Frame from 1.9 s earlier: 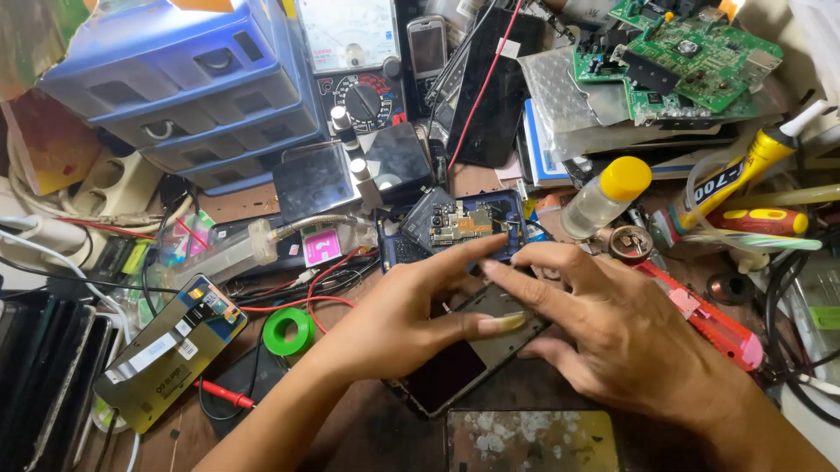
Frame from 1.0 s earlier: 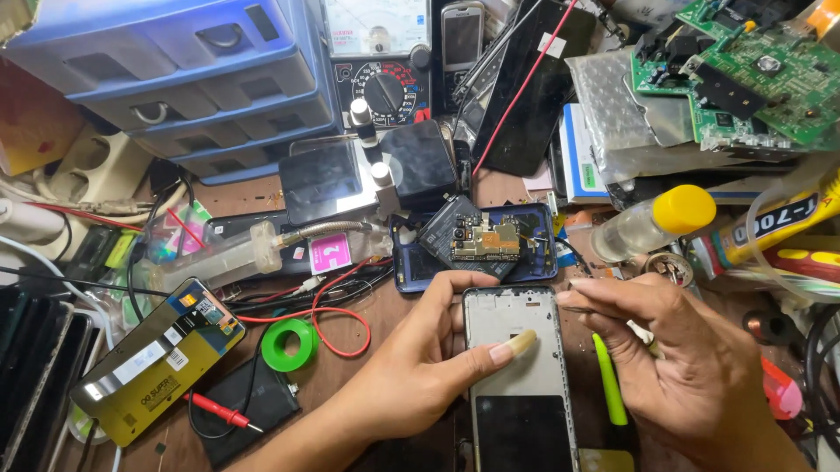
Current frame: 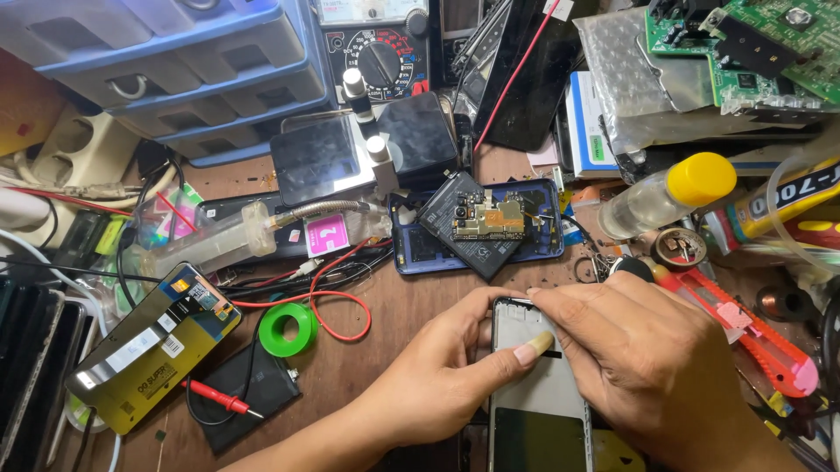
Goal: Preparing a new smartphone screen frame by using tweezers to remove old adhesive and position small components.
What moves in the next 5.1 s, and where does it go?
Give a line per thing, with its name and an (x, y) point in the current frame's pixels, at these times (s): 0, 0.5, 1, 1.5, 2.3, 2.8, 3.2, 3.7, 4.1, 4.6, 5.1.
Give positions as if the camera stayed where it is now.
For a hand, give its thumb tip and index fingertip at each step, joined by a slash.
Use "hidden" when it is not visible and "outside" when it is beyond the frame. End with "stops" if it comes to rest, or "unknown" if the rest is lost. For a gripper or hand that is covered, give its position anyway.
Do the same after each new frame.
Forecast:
gray and black smartphone frame: (539, 400) (538, 400) (536, 400) (538, 401) (537, 408) (533, 419) (535, 406) (539, 404) (534, 412) stops
left hand: (534, 349)/(541, 307) (531, 348)/(541, 307) (534, 349)/(542, 310) (536, 352)/(545, 312) (540, 359)/(557, 318) (541, 375)/(563, 332) (539, 362)/(550, 303) (537, 358)/(548, 306) (538, 365)/(556, 315) stops
right hand: (566, 316)/(529, 293) (565, 315)/(527, 292) (551, 313)/(525, 293) (557, 316)/(529, 295) (560, 323)/(515, 301) (553, 346)/(523, 322) (571, 340)/(532, 291) (572, 338)/(536, 293) (566, 344)/(517, 299) stops

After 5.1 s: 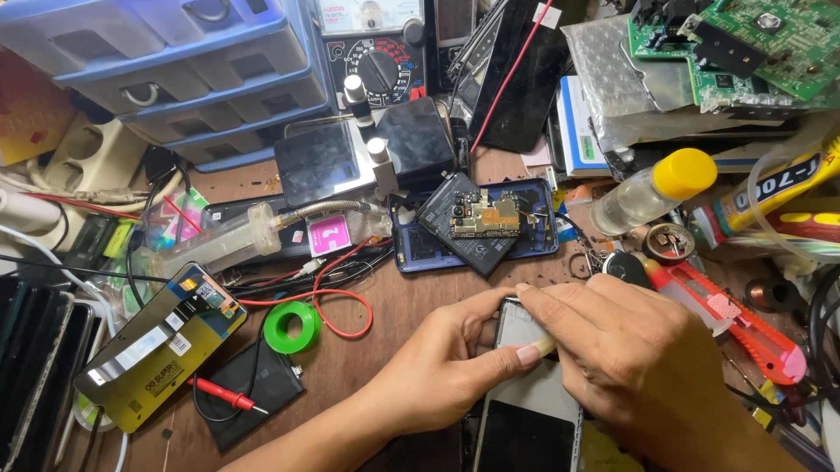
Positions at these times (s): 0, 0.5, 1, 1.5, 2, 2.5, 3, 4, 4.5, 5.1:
gray and black smartphone frame: (532, 399) (536, 389) (529, 399) (508, 408) (477, 359) (481, 353) (483, 353) (504, 355) (523, 378) (531, 390)
metal tweezers: hidden hidden (582, 303) (538, 343) (587, 254) (591, 264) (607, 271) (630, 324) (675, 330) (602, 319)
left hand: (539, 356)/(554, 303) (536, 339)/(545, 299) (532, 356)/(542, 294) (531, 389)/(531, 306) (485, 291)/(492, 252) (481, 282)/(492, 250) (479, 280)/(482, 219) (499, 318)/(478, 236) (513, 333)/(524, 279) (523, 342)/(532, 296)
right hand: (564, 335)/(520, 291) (583, 337)/(537, 280) (539, 312)/(543, 282) (533, 328)/(545, 336) (584, 265)/(606, 300) (601, 270)/(584, 243) (611, 284)/(577, 285) (660, 295)/(636, 253) (590, 301)/(569, 277) (535, 312)/(518, 295)

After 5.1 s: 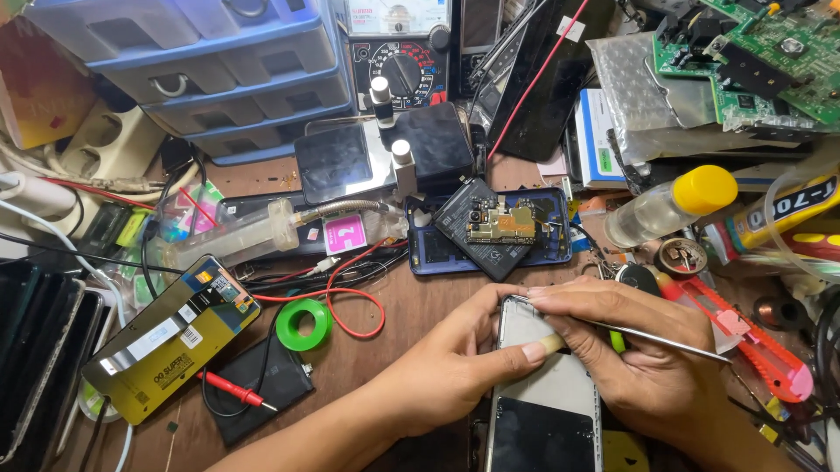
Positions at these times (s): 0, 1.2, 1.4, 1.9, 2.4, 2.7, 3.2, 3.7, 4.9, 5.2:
gray and black smartphone frame: (545, 397) (514, 420) (511, 407) (511, 376) (526, 379) (501, 362) (467, 328) (517, 372) (544, 370) (546, 374)
metal tweezers: (622, 329) (708, 268) (642, 246) (596, 289) (560, 322) (570, 311) hidden hidden (695, 307) (685, 302)
left hand: (539, 349)/(547, 304) (540, 350)/(546, 315) (527, 341)/(547, 337) (502, 296)/(519, 292) (491, 322)/(511, 326) (460, 299)/(485, 309) (425, 237)/(448, 252) (496, 295)/(510, 294) (528, 335)/(514, 294) (531, 337)/(530, 285)
right hand: (554, 320)/(537, 302) (625, 281)/(606, 281) (616, 290)/(593, 295) (566, 324)/(588, 346) (569, 310)/(606, 341) (586, 298)/(622, 338) (577, 313)/(587, 291) (556, 320)/(536, 305) (615, 281)/(586, 270) (619, 277)/(581, 267)

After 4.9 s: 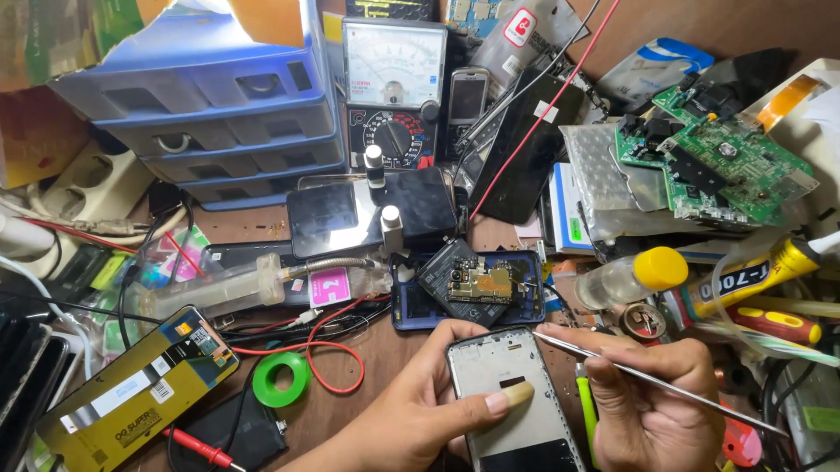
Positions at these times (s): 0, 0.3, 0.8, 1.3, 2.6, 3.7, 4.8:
metal tweezers: (652, 380) (644, 374) (641, 377) (637, 360) (634, 360) (611, 349) (614, 354)
left hand: (504, 398)/(490, 353) (506, 400)/(505, 345) stops
right hand: (583, 352)/(557, 336) (586, 348)/(553, 333) (580, 349)/(542, 333) (581, 342)/(582, 341) (583, 345)/(585, 339) (561, 345)/(570, 342) (566, 344)/(572, 340)

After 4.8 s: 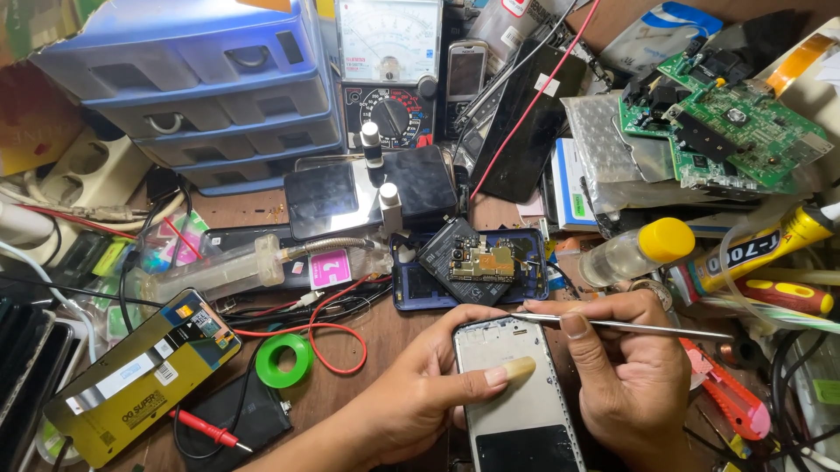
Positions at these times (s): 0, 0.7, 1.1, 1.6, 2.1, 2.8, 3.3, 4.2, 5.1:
gray and black smartphone frame: (516, 416) (517, 418) (519, 418) (519, 423) (517, 421) (521, 405) (529, 408) (491, 411) (494, 407)
metal tweezers: (619, 326) (612, 322) (610, 324) (590, 327) (609, 326) (645, 330) (664, 351) (630, 348) (606, 357)
left hand: (504, 377)/(505, 325) (506, 379)/(508, 326) (505, 375)/(505, 326) (508, 382)/(509, 330) (507, 380)/(507, 328) (500, 366)/(499, 315) (495, 387)/(502, 327) (510, 374)/(525, 331) (505, 365)/(525, 326)
right hand: (570, 318)/(577, 314) (562, 318)/(567, 317) (559, 320)/(562, 316) (544, 324)/(548, 324) (558, 319)/(560, 318) (601, 328)/(605, 311) (621, 342)/(619, 327) (582, 331)/(577, 321) (561, 332)/(550, 317)

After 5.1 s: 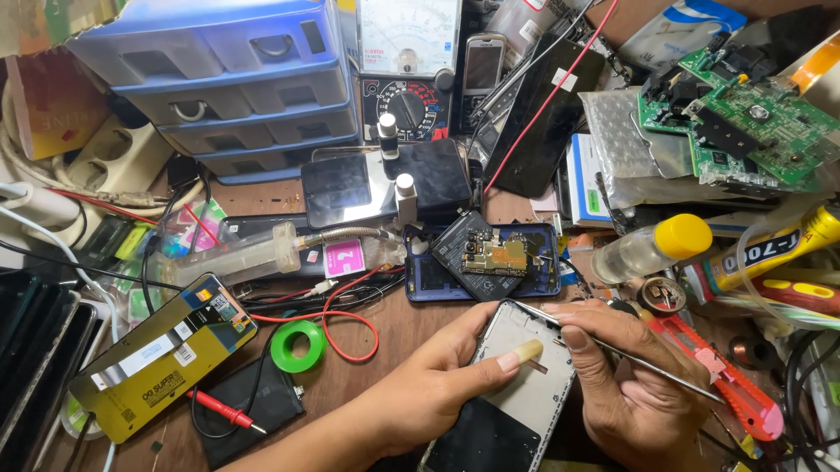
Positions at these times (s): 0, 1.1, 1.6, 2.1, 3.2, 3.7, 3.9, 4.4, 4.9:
gray and black smartphone frame: (505, 399) (502, 404) (503, 407) (504, 405) (503, 409) (502, 407) (500, 417) (477, 379) (479, 364)
metal tweezers: (619, 351) (611, 339) (613, 339) (619, 344) (614, 342) (655, 330) (705, 320) (599, 303) hidden
left hand: (518, 358)/(538, 320) (521, 363)/(539, 322) (522, 366)/(544, 324) (522, 365)/(545, 317) (525, 371)/(554, 322) (524, 364)/(546, 329) (530, 382)/(549, 342) (479, 321)/(503, 285) (456, 298)/(478, 295)
right hand: (575, 326)/(564, 311) (563, 321)/(551, 313) (563, 326)/(551, 317) (569, 325)/(555, 315) (561, 335)/(547, 334) (606, 316)/(595, 308) (664, 311)/(633, 305) (587, 338)/(575, 336) (530, 350)/(534, 327)

